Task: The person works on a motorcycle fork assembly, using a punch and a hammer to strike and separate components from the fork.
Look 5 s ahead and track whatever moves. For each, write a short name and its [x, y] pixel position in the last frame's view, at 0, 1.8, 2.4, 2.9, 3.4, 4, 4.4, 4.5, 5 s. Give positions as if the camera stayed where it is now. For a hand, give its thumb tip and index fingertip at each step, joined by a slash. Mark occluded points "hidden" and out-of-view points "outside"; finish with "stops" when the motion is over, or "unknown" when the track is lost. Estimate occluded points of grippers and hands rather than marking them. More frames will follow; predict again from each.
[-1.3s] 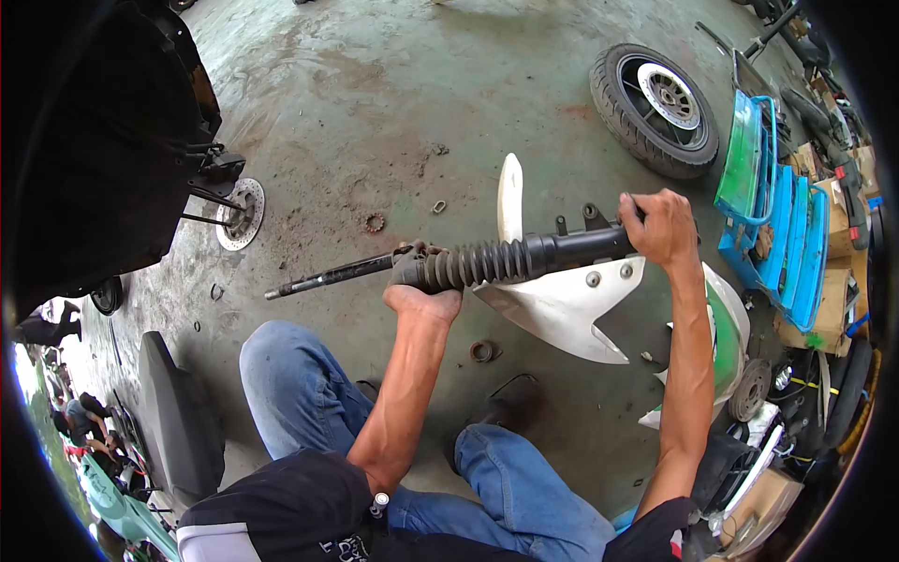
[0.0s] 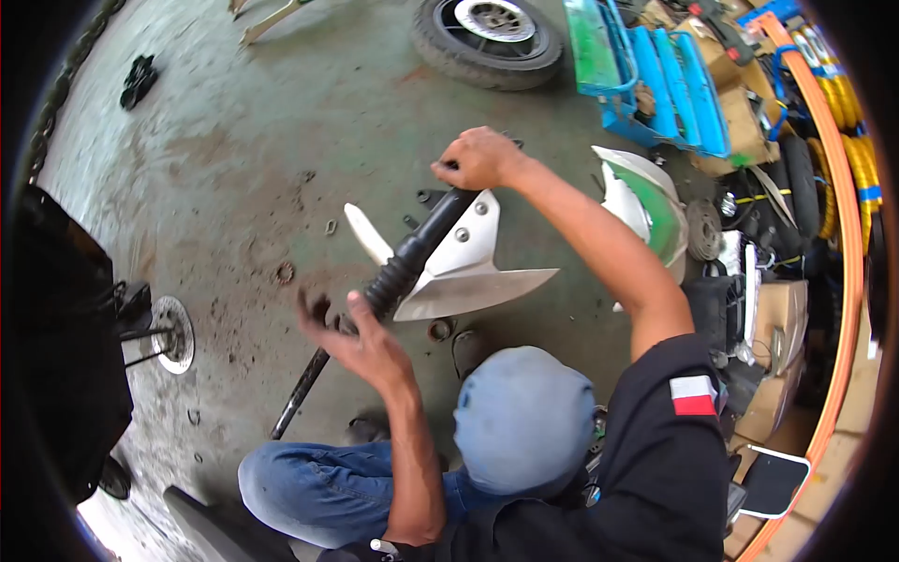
motorcycle fork assembly with white fender: [396, 278] [401, 229] [407, 247] [407, 261] [406, 276] [380, 286] [371, 259] [367, 249] [414, 284]
green-handled flat screwdriver (punch): hidden hidden hidden hidden hidden [406, 127] [438, 134] [439, 128] [441, 149]
left hand: [352, 294]/[306, 292] [359, 214]/[348, 243] [398, 217]/[374, 242] unknown
right hand: [439, 171]/[451, 168] [689, 108]/[688, 109] [651, 57]/[654, 60] unknown

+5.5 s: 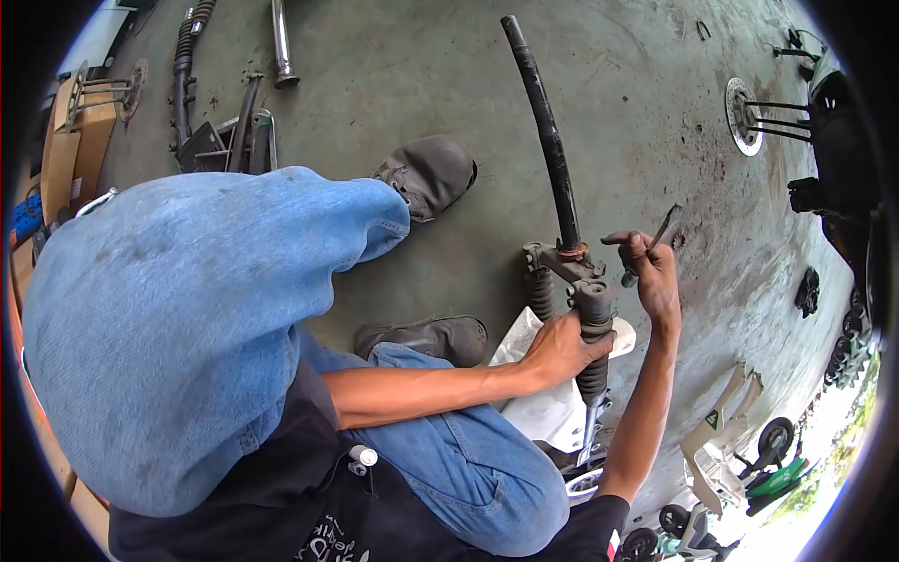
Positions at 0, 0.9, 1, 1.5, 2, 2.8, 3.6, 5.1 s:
motorcycle fork assembly with white fender: [576, 337] [574, 336] [572, 343] [576, 362] [575, 362] [580, 362] [575, 366] [570, 355]
green-handled flat screwdriver (punch): [649, 250] [655, 255] [652, 281] [630, 295] [605, 268] [619, 301] [608, 314] [602, 333]
left hand: [613, 341]/[594, 332] [605, 345]/[588, 337] [598, 348]/[581, 339] [590, 348]/[572, 330] [587, 348]/[571, 336] [592, 345]/[573, 330] [587, 341]/[578, 322] [144, 45]/outside
right hand: [635, 239]/[614, 251] [649, 262]/[649, 263] [649, 296]/[653, 285] [617, 308]/[620, 294] [597, 288]/[590, 275] [603, 288]/[604, 271] [598, 325]/[595, 289] [594, 332]/[596, 317]

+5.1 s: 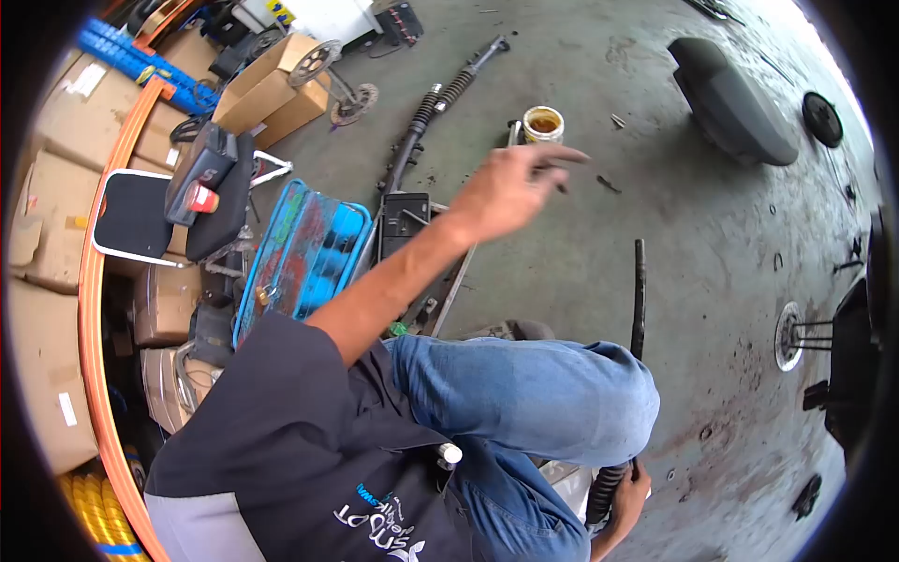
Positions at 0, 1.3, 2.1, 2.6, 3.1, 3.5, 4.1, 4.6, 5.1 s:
motorcycle fork assembly with white fender: [607, 481] [609, 486] [599, 484] [626, 528] [618, 514] [612, 498] [616, 504] stops
green-handled flat screwdriver (punch): [635, 471] [633, 498] [630, 463] [647, 518] [656, 509] [652, 515] [645, 523] [630, 540] [622, 548]
ball-peen hammer with green handle: [396, 332] [543, 227] [655, 485] [639, 493] [613, 488] [616, 481] [644, 527] [637, 553] [615, 551]
left hand: [554, 186]/[570, 165] [559, 245]/[558, 227] [637, 538]/[645, 537] [622, 540]/[629, 530] [605, 537]/[611, 531] [605, 534]/[610, 535] [616, 549]/[619, 550] [598, 556]/[600, 561] [611, 553]/[618, 560]
right hand: [631, 467]/[634, 459] [627, 479]/[628, 477] [626, 466]/[630, 459] [613, 534]/[629, 520] [666, 499]/[656, 501] [652, 483]/[648, 485] [682, 530]/[678, 522] outside/[675, 559] outside

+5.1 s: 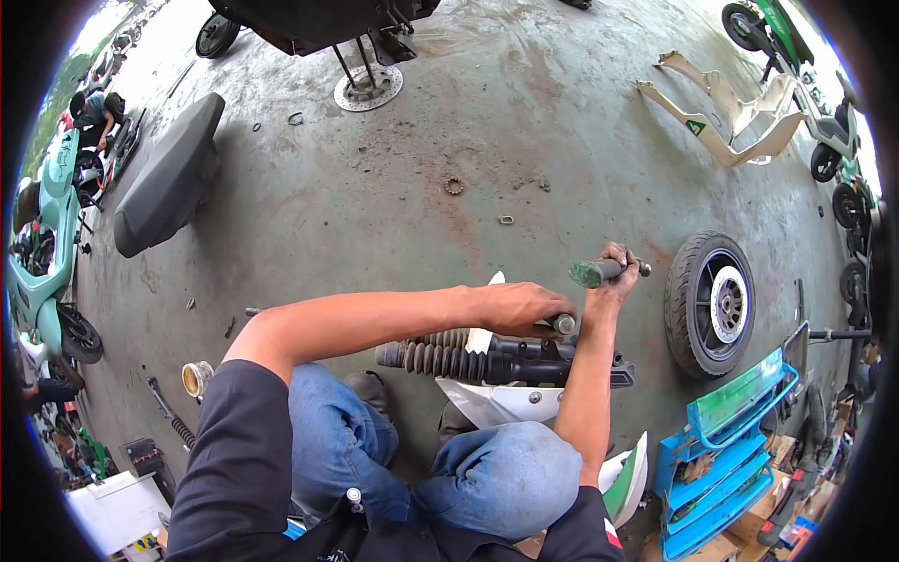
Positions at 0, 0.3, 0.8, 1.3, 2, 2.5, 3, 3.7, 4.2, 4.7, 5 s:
green-handled flat screwdriver (punch): [548, 322] [555, 270] [504, 279] [490, 269] [478, 311] [475, 328] [463, 330] [456, 334] [452, 333] [451, 321] [457, 312]
ball-peen hammer with green handle: [608, 268] [623, 276] [603, 295] [592, 301] [623, 307] [572, 340] [593, 364] [725, 397] [695, 388] [653, 354] [591, 345]
left hand: [553, 338]/[571, 318] [593, 288]/[584, 262] [539, 286]/[521, 269] [521, 278]/[501, 259] [521, 317]/[514, 291] [507, 340]/[506, 310] [500, 343]/[504, 309] [490, 341]/[499, 311] [483, 343]/[497, 305] [477, 333]/[487, 284] [476, 323]/[482, 285]
right hand: [631, 250]/[626, 256] [636, 264]/[633, 271] [622, 263]/[620, 268] [605, 260]/[603, 266] [627, 258]/[609, 255] [573, 322]/[564, 318] [600, 333]/[586, 331] [762, 325]/[740, 322] [716, 321]/[696, 334] [670, 310]/[653, 329] [598, 312]/[596, 345]

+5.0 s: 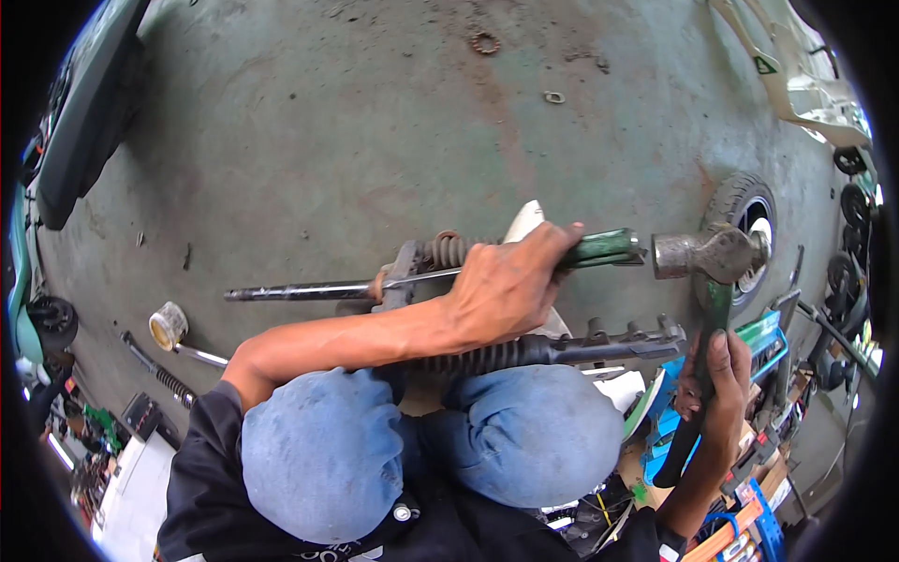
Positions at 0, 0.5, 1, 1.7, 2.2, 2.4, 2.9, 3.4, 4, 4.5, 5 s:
green-handled flat screwdriver (punch): [527, 261] [533, 269] [518, 272] [513, 268] [481, 253] [486, 262] [485, 256] [497, 259] [504, 284] [501, 277] [459, 267]
ball-peen hammer with green handle: [707, 358] [706, 373] [743, 359] [725, 357] [721, 348] [700, 349] [706, 337] [702, 340] [697, 342] [780, 392] [733, 363]
left hand: [553, 279]/[574, 228] [561, 278]/[557, 237] [569, 287]/[551, 237] [548, 280]/[538, 246] [543, 264]/[510, 237] [541, 271]/[510, 245] [536, 267]/[501, 236] [545, 271]/[511, 241] [537, 297]/[518, 267] [535, 294]/[518, 260] [511, 276]/[484, 243]
right hand: [730, 328]/[705, 352] [769, 348]/[742, 365] [765, 318]/[736, 344] [810, 337]/[782, 342] [743, 303]/[715, 333] [722, 307]/[696, 334] [724, 297]/[698, 325] [718, 298]/[694, 328] [689, 326]/[679, 357] [842, 377]/[835, 350] [761, 322]/[731, 348]

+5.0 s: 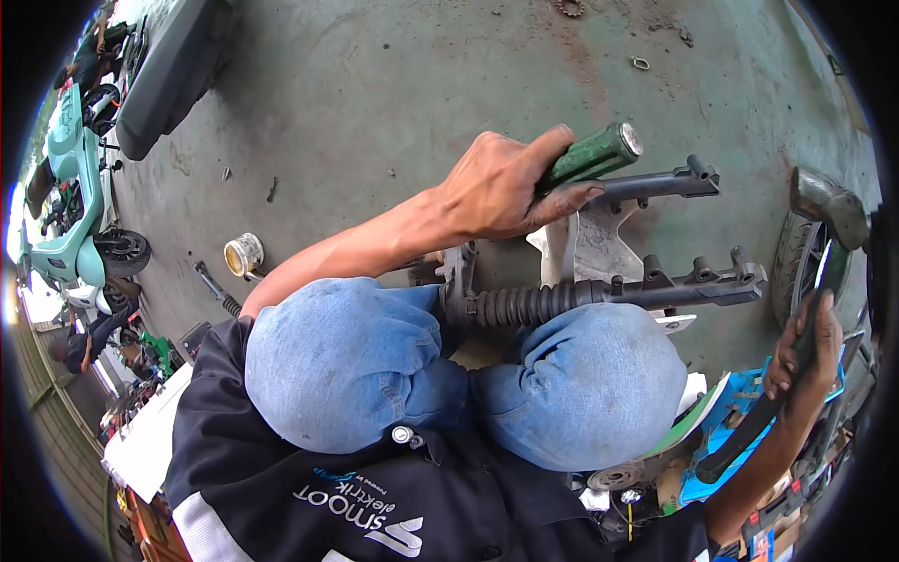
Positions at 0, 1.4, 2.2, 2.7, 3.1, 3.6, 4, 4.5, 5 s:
green-handled flat screwdriver (punch): [534, 180] [532, 197] [514, 191] [539, 201] [545, 209] [518, 204] [512, 227] [516, 225] [520, 200]
ball-peen hammer with green handle: [805, 344] [782, 308] [771, 292] [806, 271] hidden [792, 302] [777, 314] [774, 296] [871, 291]
left hand: [585, 194]/[560, 159] [544, 221]/[570, 149] [545, 210]/[552, 134] [564, 216]/[567, 168] [573, 226]/[591, 179] [545, 218]/[556, 161] [540, 260]/[542, 198] [546, 241]/[540, 193] [551, 211]/[543, 166]
right hand: [835, 296]/[805, 328] [817, 246]/[787, 287] [797, 238]/[764, 286] [838, 226]/[796, 262] unknown

